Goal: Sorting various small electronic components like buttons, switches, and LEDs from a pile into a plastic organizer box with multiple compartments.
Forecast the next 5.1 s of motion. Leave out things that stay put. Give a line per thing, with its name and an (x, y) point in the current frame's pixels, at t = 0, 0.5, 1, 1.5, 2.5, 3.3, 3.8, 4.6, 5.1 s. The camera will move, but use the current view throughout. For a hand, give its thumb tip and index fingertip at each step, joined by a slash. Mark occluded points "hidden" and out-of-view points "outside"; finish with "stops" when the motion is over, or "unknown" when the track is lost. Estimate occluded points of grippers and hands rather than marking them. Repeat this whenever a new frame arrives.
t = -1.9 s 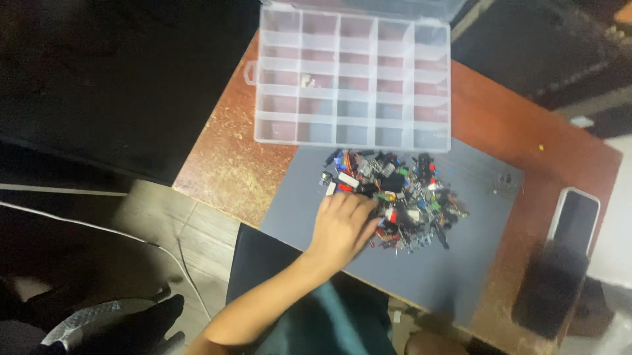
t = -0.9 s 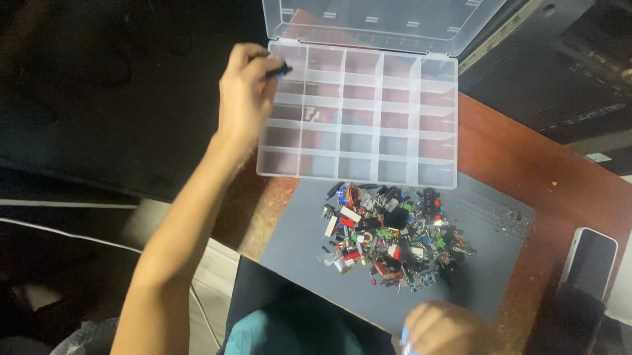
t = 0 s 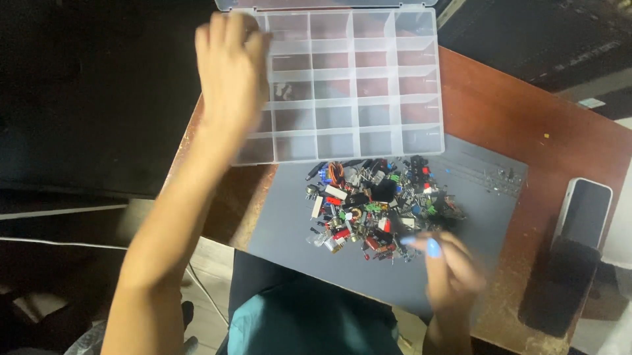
black rectangular display module: (384, 190) (384, 190) (380, 198) (356, 224) (353, 224) (295, 33) (292, 18) (299, 32) (292, 31)
left hand: (248, 45)/(263, 39) (328, 227)/(333, 220) (330, 234)/(336, 227) (342, 220)/(350, 213) (344, 227)/(352, 220) (281, 28)/(278, 34) (278, 29)/outside (296, 32)/(277, 30) (289, 34)/(270, 15)
right hand: (432, 244)/(412, 242) (386, 207)/(402, 195) (385, 206)/(392, 203) (373, 228)/(365, 232) (364, 231)/(371, 238) (393, 222)/(386, 234) (393, 223)/(385, 232) (398, 218)/(389, 231) (398, 221)/(389, 233)

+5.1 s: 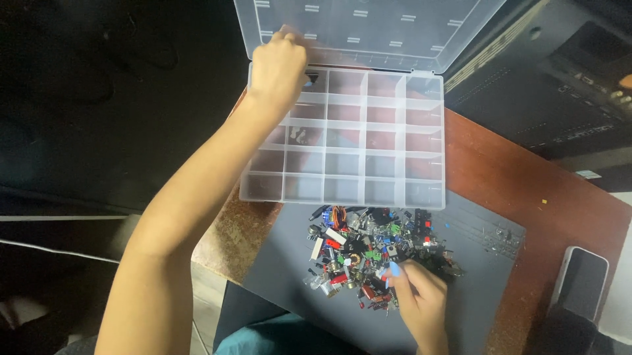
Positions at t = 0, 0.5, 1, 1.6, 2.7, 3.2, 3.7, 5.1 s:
small blue circuit board: hidden hidden hidden hidden hidden (419, 307) (422, 293) (339, 244)
left hand: (308, 80)/(293, 63) (304, 82)/(293, 58) (306, 204)/(299, 204) (330, 278)/(332, 256) unknown
right hand: (396, 268)/(386, 278) (402, 263)/(392, 275) (402, 260)/(388, 272) (379, 265)/(372, 248) (423, 300)/(419, 287) (416, 319)/(422, 308) (409, 296)/(419, 291) (363, 269)/(365, 255)

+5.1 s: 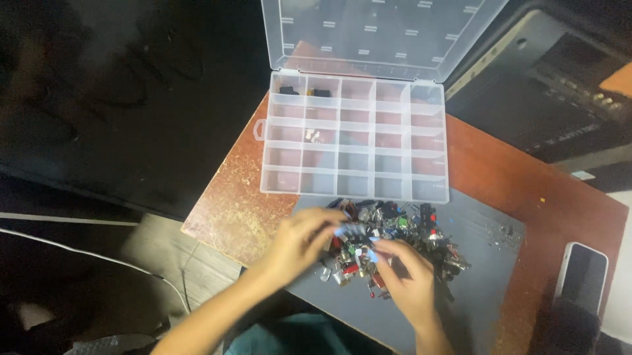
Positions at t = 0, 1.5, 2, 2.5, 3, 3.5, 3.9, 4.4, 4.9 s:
small blue circuit board: (354, 230) (329, 96) (323, 98) stops
blue micro servo with orange cable: (347, 210) (347, 210) (347, 210) (346, 215) (356, 239) (361, 252) (371, 254) (380, 249) (377, 249)
left hand: (340, 230)/(344, 217) (312, 86)/(320, 87) (329, 173)/(332, 170) (340, 228)/(347, 221) (346, 235)/(348, 228) (336, 242)/(339, 241) (328, 255)/(315, 263) (254, 273)/(250, 289) (196, 231)/(216, 232)
right hand: (375, 257)/(377, 243) (379, 253)/(375, 244) (382, 249)/(379, 241) (385, 248)/(380, 242) (369, 255)/(375, 233) (358, 268)/(363, 244) (367, 266)/(373, 246) (381, 252)/(381, 240) (372, 258)/(374, 241)

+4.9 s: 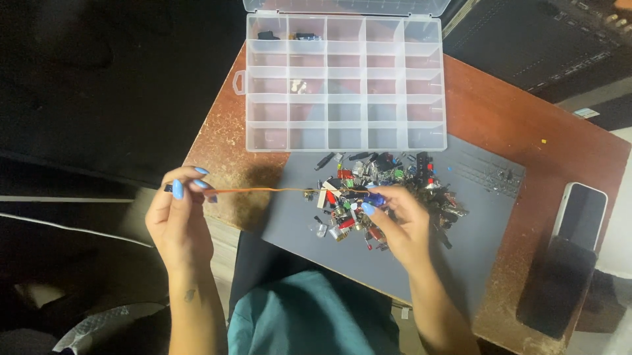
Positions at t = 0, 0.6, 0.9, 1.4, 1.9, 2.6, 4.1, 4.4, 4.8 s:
blue micro servo with orange cable: (374, 199) (368, 207) (362, 211) (365, 207) (362, 208) (350, 214) (344, 214) stops
left hand: (180, 189)/(203, 189) (221, 176)/(219, 168) (330, 210)/(335, 198) (354, 226)/(359, 210) (346, 226)/(356, 208) (342, 219)/(348, 208) (345, 221)/(348, 205) (345, 223)/(346, 205) (338, 221)/(343, 203)
right hand: (369, 207)/(370, 190) (366, 221)/(364, 198) (362, 225)/(361, 200) (357, 224)/(367, 198) (357, 222)/(365, 199) (359, 221)/(351, 200) (355, 228)/(356, 243) (355, 228)/(352, 242) (351, 230)/(349, 239)

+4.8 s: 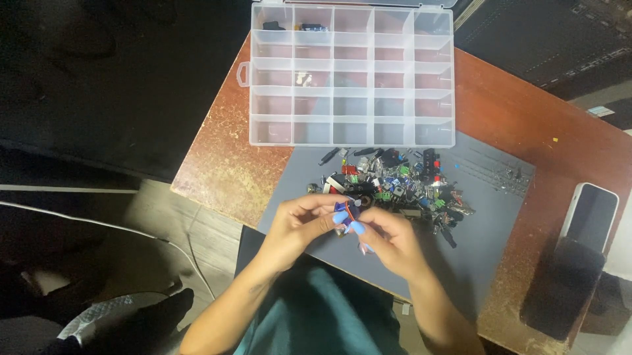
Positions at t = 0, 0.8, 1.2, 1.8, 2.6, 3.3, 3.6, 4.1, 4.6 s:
blue micro servo with orange cable: (345, 210) (350, 212) (355, 213) (354, 213) (351, 210) (354, 212) (362, 217) (355, 213) (348, 204)
left hand: (342, 217)/(348, 199) (345, 219)/(351, 199) (354, 223)/(357, 202) (346, 203)/(356, 227) (343, 199)/(354, 206) (345, 207)/(347, 197) (358, 229)/(362, 206) (348, 219)/(353, 208) (341, 204)/(346, 191)
right hand: (355, 226)/(353, 236) (359, 226)/(355, 225) (361, 226)/(357, 229) (355, 223)/(360, 237) (353, 226)/(358, 252) (360, 228)/(354, 200) (369, 222)/(356, 200) (365, 224)/(352, 196) (359, 223)/(348, 197)

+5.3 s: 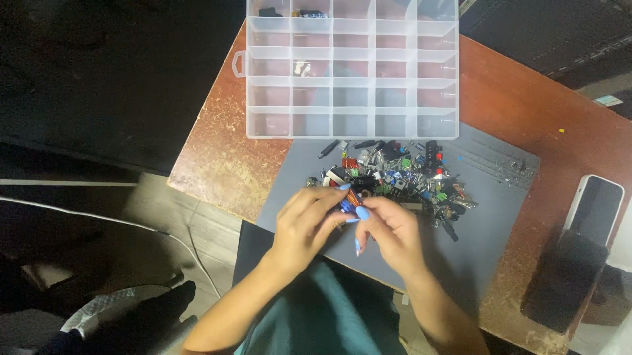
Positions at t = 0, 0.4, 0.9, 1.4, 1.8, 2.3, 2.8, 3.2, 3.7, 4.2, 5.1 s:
blue micro servo with orange cable: (350, 202) (351, 203) (354, 204) (354, 207) (350, 215) (355, 214) (352, 210) (351, 211) (349, 210) (348, 202) (258, 38)
left hand: (353, 216)/(349, 193) (350, 207)/(347, 191) (353, 204)/(354, 194) (348, 199)/(353, 194) (345, 210)/(351, 206) (355, 217)/(352, 210) (351, 212)/(346, 204) (351, 210)/(347, 206) (356, 219)/(351, 207) (352, 211)/(355, 195) (266, 52)/(260, 32)
right hand: (364, 215)/(352, 210) (362, 216)/(351, 220) (356, 222)/(348, 235) (352, 221)/(349, 234) (365, 216)/(360, 215) (371, 209)/(364, 208) (364, 221)/(357, 202) (358, 227)/(357, 209) (357, 223)/(354, 208) (363, 218)/(361, 193) (369, 207)/(358, 208)

